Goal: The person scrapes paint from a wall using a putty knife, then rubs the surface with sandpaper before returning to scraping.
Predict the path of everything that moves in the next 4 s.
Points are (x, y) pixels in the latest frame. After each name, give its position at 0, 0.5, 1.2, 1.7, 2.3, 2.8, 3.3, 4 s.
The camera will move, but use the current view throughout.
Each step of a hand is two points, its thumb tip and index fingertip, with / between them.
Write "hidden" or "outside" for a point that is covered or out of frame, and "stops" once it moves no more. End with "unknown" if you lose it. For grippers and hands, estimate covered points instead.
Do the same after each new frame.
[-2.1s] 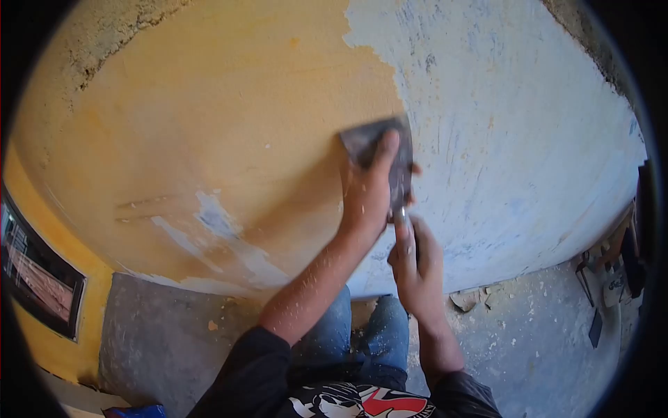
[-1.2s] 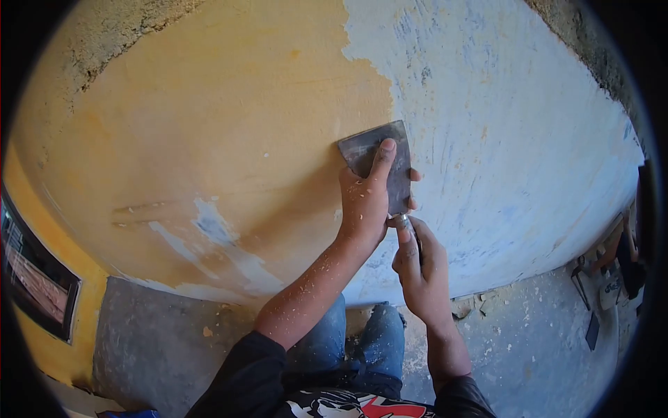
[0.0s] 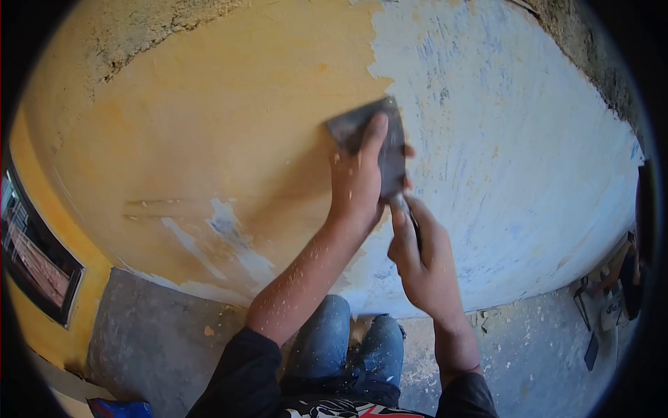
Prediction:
metal putty knife: (384, 155) (377, 147) (350, 101) (357, 97) (366, 95) (345, 68) (353, 128) (351, 157)
left hand: (382, 112)/(394, 121) (371, 100)/(386, 113) (355, 55)/(366, 61) (359, 43)/(375, 52) (370, 44)/(383, 49) (347, 32)/(358, 43) (354, 76)/(365, 82) (358, 118)/(367, 127)
right hand: (397, 218)/(395, 202) (390, 212)/(386, 199) (355, 164)/(347, 145) (370, 148)/(348, 151) (383, 143)/(363, 162) (363, 126)/(349, 123) (365, 187)/(352, 172) (351, 221)/(343, 203)

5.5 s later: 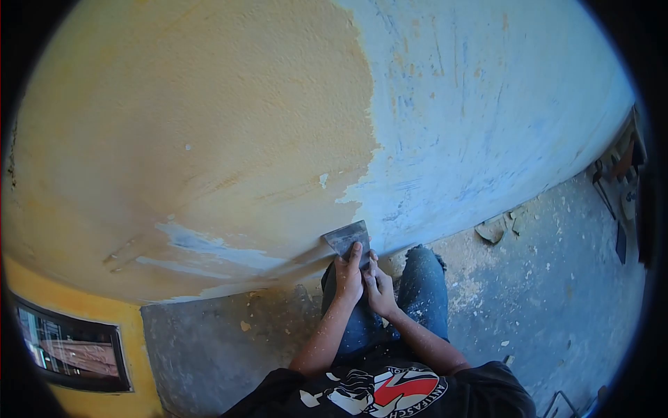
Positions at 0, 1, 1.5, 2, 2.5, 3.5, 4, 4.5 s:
metal putty knife: (356, 250) (354, 242) (339, 216) (345, 233) (345, 231) (345, 229) (327, 217) (334, 230)
left hand: (358, 245)/(367, 241) (358, 232)/(369, 232) (340, 205)/(354, 203) (347, 218)/(361, 218) (349, 221)/(357, 219) (350, 218)/(362, 218) (330, 210)/(346, 208) (332, 213)/(345, 212)
right hand: (367, 271)/(364, 273) (370, 263)/(365, 272) (355, 251)/(351, 249) (362, 264)/(357, 273) (359, 266)/(355, 267) (361, 258)/(358, 266) (350, 254)/(344, 261) (354, 261)/(351, 270)

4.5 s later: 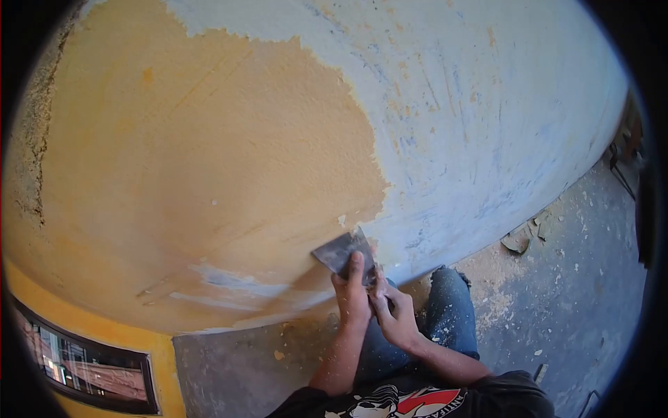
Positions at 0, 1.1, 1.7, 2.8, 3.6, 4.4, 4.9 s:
metal putty knife: (357, 262) (360, 264) (361, 264) (365, 249) (377, 257) (368, 234) (384, 261)
left hand: (353, 248)/(366, 245) (362, 252)/(373, 250) (364, 247)/(375, 247) (367, 236)/(379, 236) (380, 244)/(391, 246) (368, 217)/(386, 215) (388, 249)/(400, 250)
right hand: (377, 290)/(375, 298) (375, 295)/(373, 303) (380, 293)/(375, 302) (385, 285)/(382, 296) (392, 294)/(387, 305) (389, 269)/(386, 283) (400, 291)/(397, 299)

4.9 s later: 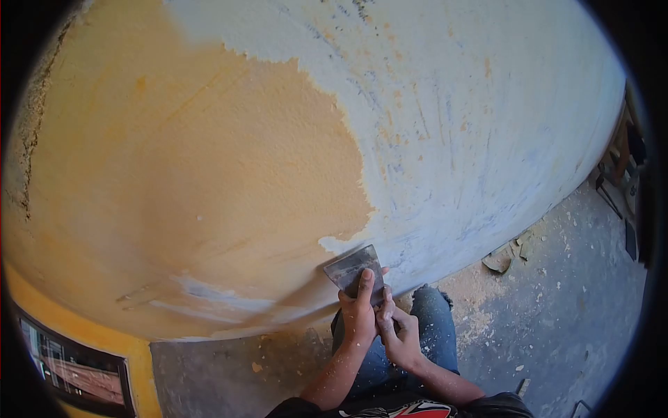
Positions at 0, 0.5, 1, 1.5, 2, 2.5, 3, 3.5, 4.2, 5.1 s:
metal putty knife: (365, 282) (363, 263) (367, 270) (365, 272) (357, 275) (403, 289) (446, 261) (429, 244) (438, 256) (406, 249)
left hand: (370, 271)/(382, 271) (368, 252)/(380, 253) (372, 256)/(386, 257) (369, 258)/(383, 259) (355, 262)/(371, 263) (367, 284)/(394, 272) (328, 309)/(313, 293) (302, 280)/(257, 265) (305, 270)/(259, 254) unknown
right hand: (380, 311)/(377, 319) (383, 300)/(379, 313) (386, 300)/(380, 311) (383, 302)/(378, 310) (377, 310)/(372, 316) (453, 358)/(472, 308) (527, 284)/(487, 291) (500, 266)/(472, 274) (498, 289)/(476, 291) (452, 251)/(443, 261)

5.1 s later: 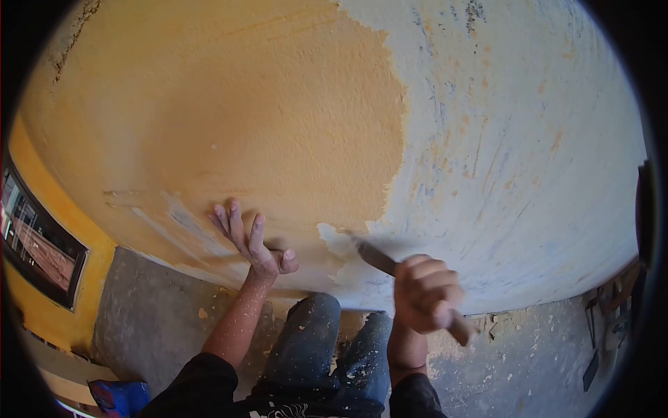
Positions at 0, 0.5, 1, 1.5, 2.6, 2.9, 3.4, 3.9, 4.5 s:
metal putty knife: (401, 274) (405, 300) (398, 281) (403, 297) (387, 279) (385, 289) (413, 285) (390, 283) (379, 286)
right hand: (444, 298)/(428, 303) (443, 339)/(430, 341) (441, 330)/(420, 324) (434, 342)/(422, 338) (420, 327)/(413, 325) (418, 346)/(414, 338) (448, 342)/(429, 335) (436, 330)/(417, 327) (433, 346)/(417, 341)

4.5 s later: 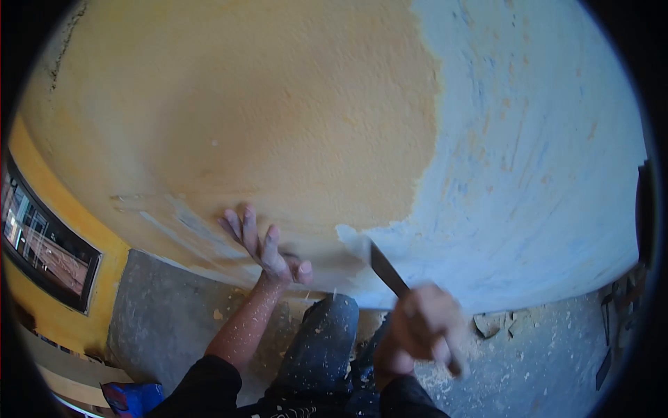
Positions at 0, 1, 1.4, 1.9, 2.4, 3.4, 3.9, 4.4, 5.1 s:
metal putty knife: (403, 292) (409, 299) (353, 314) (338, 324) (352, 281) (372, 270) (375, 275) (386, 254) (382, 261)
right hand: (460, 359)/(442, 350) (443, 345)/(429, 344) (397, 378)/(377, 360) (315, 397)/(349, 371) (361, 338)/(352, 329) (370, 327)/(361, 318) (378, 330)/(370, 327) (387, 328)/(376, 320) (382, 336)/(376, 323)

